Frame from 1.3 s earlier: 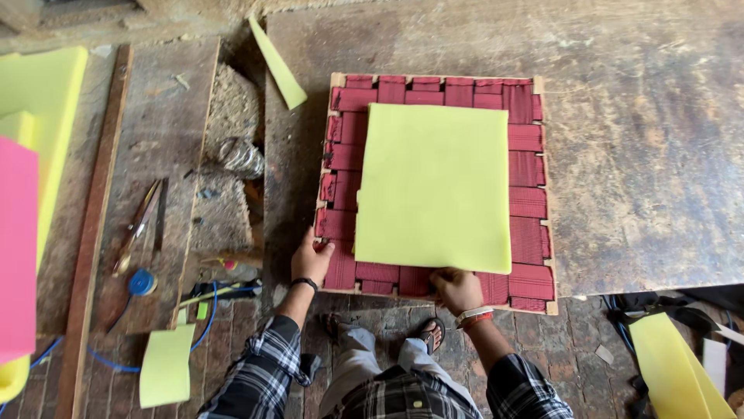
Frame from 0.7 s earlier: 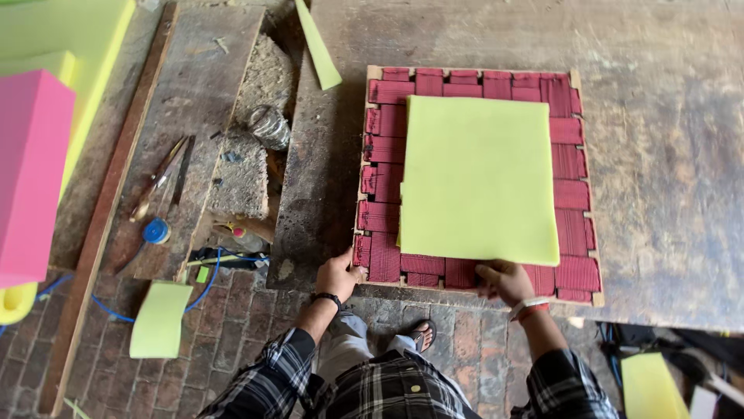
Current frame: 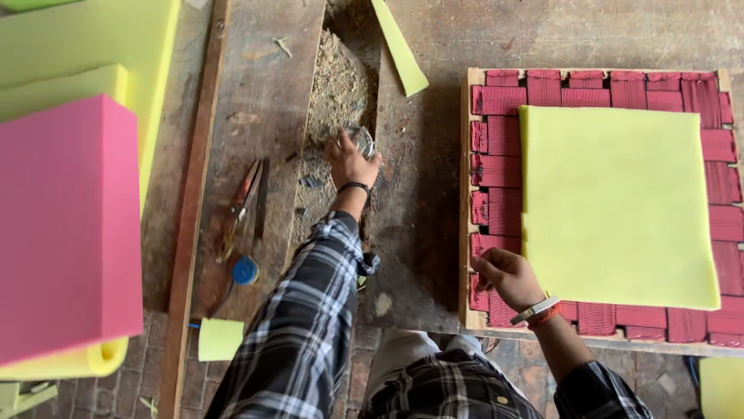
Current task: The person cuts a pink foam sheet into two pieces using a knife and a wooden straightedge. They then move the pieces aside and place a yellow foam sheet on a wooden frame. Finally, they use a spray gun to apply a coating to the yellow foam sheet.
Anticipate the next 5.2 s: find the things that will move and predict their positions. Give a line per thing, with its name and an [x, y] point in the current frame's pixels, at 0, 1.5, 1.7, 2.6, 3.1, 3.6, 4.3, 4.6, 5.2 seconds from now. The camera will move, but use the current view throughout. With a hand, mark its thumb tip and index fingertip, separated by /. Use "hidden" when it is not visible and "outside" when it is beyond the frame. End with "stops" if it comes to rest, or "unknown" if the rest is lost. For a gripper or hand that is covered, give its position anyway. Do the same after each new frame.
metal spray gun: [360, 143] [634, 47] [586, 73] [561, 45] [567, 32] [605, 28] [715, 35] [734, 36] outside
blue air hose: hidden [476, 316] [463, 318] [455, 288] [454, 285] [458, 283] [485, 278] [490, 278] [512, 275]
left hand: [383, 149]/[337, 112] [421, 318]/[416, 330] [409, 322]/[397, 324] [413, 292]/[400, 288] [414, 289]/[402, 286] [422, 289]/[410, 285] [445, 273]/[430, 272] [454, 270]/[441, 267] [484, 267]/[470, 264]
right hand: [476, 259]/[476, 271] [578, 113]/[582, 96] [557, 131]/[553, 128] [536, 102]/[540, 99] [540, 96]/[545, 93] [568, 85]/[570, 84] [658, 91]/[662, 90] [675, 93]/[673, 92] [737, 99]/[738, 100]

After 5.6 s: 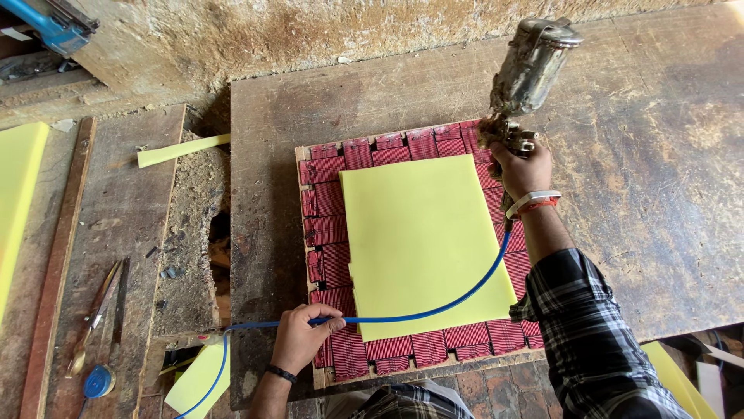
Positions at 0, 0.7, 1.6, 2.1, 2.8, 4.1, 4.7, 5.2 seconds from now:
metal spray gun: [518, 102] [590, 111] [613, 136] [624, 173] [625, 211] [657, 270] [638, 271] [645, 285]
blue air hose: [389, 319] [414, 317] [415, 331] [422, 350] [430, 382] outside outside outside
left hand: [343, 323]/[339, 316] [367, 323]/[366, 313] [371, 332]/[371, 322] [379, 343]/[377, 330] [382, 367]/[382, 353] outside outside outside
right hand: [496, 144]/[501, 142] [556, 149]/[558, 150] [574, 174]/[575, 172] [588, 211]/[589, 203] [593, 253]/[592, 245] [631, 319]/[628, 309] [631, 328]/[628, 300] [638, 343]/[632, 325]

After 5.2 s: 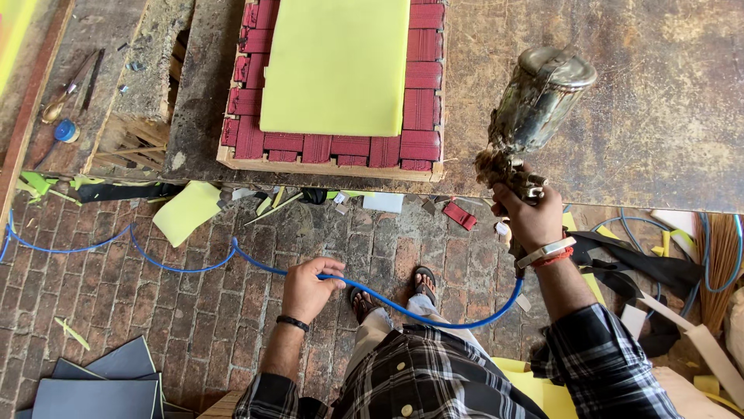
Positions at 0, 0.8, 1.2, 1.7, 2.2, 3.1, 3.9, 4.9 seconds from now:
metal spray gun: [523, 134] [509, 141] [480, 130] [445, 113] [419, 97] [337, 98] [288, 113] [274, 43]
blue air hose: [379, 298] [382, 305] [376, 305] [366, 303] [355, 293] [292, 289] [250, 296] [246, 248]
left hand: [343, 281]/[342, 268] [347, 290]/[347, 275] [340, 296]/[338, 280] [326, 298]/[322, 282] [313, 294]/[308, 275] [254, 283]/[252, 263] [219, 286]/[218, 269] [211, 244]/[209, 228]
right hand: [500, 187]/[505, 176] [491, 195]/[493, 185] [468, 187]/[473, 171] [441, 172]/[443, 160] [420, 158]/[420, 143] [336, 159]/[339, 149] [285, 177]/[298, 150] [278, 107]/[292, 76]

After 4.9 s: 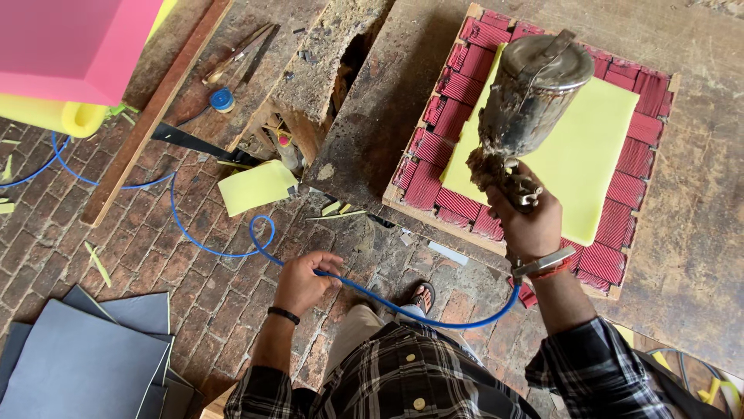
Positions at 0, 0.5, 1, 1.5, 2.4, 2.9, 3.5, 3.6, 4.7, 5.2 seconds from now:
metal spray gun: [517, 130] [517, 136] [527, 120] [555, 70] [518, 141] [498, 263] outside outside [711, 380] [727, 313]
blue air hose: [374, 298] [349, 259] [327, 237] [327, 226] [320, 238] [340, 274] [369, 341] [367, 343] [426, 314] [515, 348]
left hand: [339, 281]/[341, 264] [322, 234]/[328, 215] [302, 211]/[310, 196] [296, 202]/[303, 189] [297, 200]/[293, 191] [324, 237]/[321, 226] [362, 294]/[359, 286] [358, 295]/[357, 285] [408, 270]/[416, 265] [490, 314]/[486, 306]
right hand: [493, 192]/[515, 164] [481, 190]/[502, 168] [477, 164]/[500, 151] [498, 117]/[520, 103] [474, 182]/[487, 176] [457, 305]/[468, 285] outside outside/[548, 417] [638, 397]/[660, 379] [682, 351]/[684, 332]

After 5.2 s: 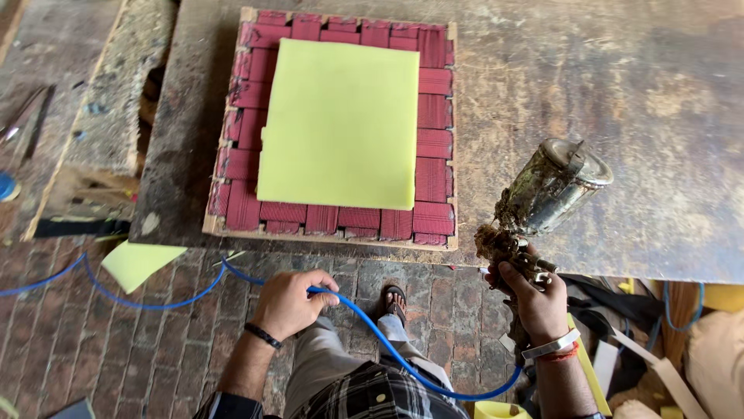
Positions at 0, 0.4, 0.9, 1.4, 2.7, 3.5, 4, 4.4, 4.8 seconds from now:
metal spray gun: [531, 219] [487, 206] [495, 191] [511, 194] [470, 196] [495, 202] [491, 208] [498, 229] [526, 277]
blue air hose: [369, 322] [368, 341] [361, 343] [373, 328] [356, 338] [360, 341] [345, 340] [329, 322] [318, 322]
left hand: [336, 299]/[332, 292] [338, 326]/[330, 318] [346, 329]/[328, 330] [351, 322]/[333, 315] [325, 331]/[305, 324] [330, 327]/[311, 318] [318, 323]/[299, 314] [298, 295]/[278, 288] [287, 288]/[268, 280]
right hand: [507, 267]/[511, 248] [478, 256]/[480, 238] [485, 246]/[490, 222] [500, 249]/[512, 221] [463, 249]/[477, 221] [480, 254]/[497, 228] [473, 259]/[491, 232] [468, 275]/[473, 262] [478, 310]/[489, 293]

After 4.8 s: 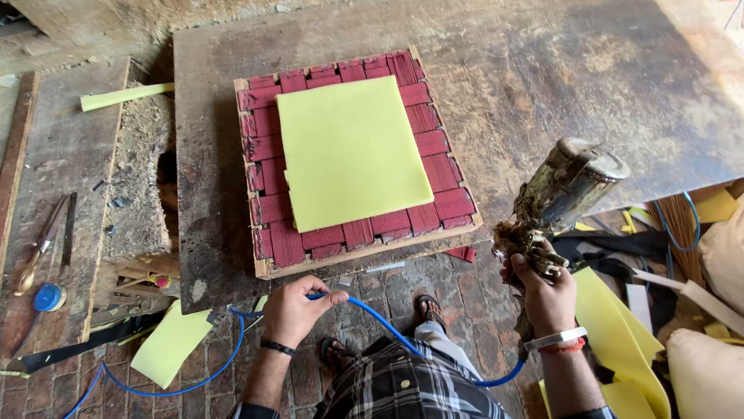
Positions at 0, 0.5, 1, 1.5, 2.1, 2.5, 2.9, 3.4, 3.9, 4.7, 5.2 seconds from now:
metal spray gun: [546, 215] [550, 213] [553, 174] [552, 146] [545, 112] [538, 68] [524, 41] [451, 14] [368, 20] [340, 76] [354, 126]
blue air hose: [380, 320] [411, 329] [414, 312] [407, 306] [408, 289] [416, 274] [416, 264] [383, 252] [304, 253] [285, 274] [292, 311]
left hand: [345, 297]/[323, 297] [380, 309]/[359, 308] [376, 293]/[356, 295] [368, 293]/[349, 296] [369, 283]/[350, 287] [379, 278]/[361, 285] [382, 271]/[362, 282] [342, 261]/[328, 274] [264, 255]/[257, 262] [249, 264]/[240, 264] [257, 292]/[242, 289]
right hand: [518, 257]/[521, 242] [523, 259]/[524, 245] [529, 223]/[529, 213] [523, 199]/[525, 185] [517, 166]/[521, 152] [514, 126]/[515, 115] [503, 97]/[506, 81] [445, 76]/[446, 58] [365, 84]/[369, 70] [337, 137]/[345, 126] [347, 186]/[357, 159]

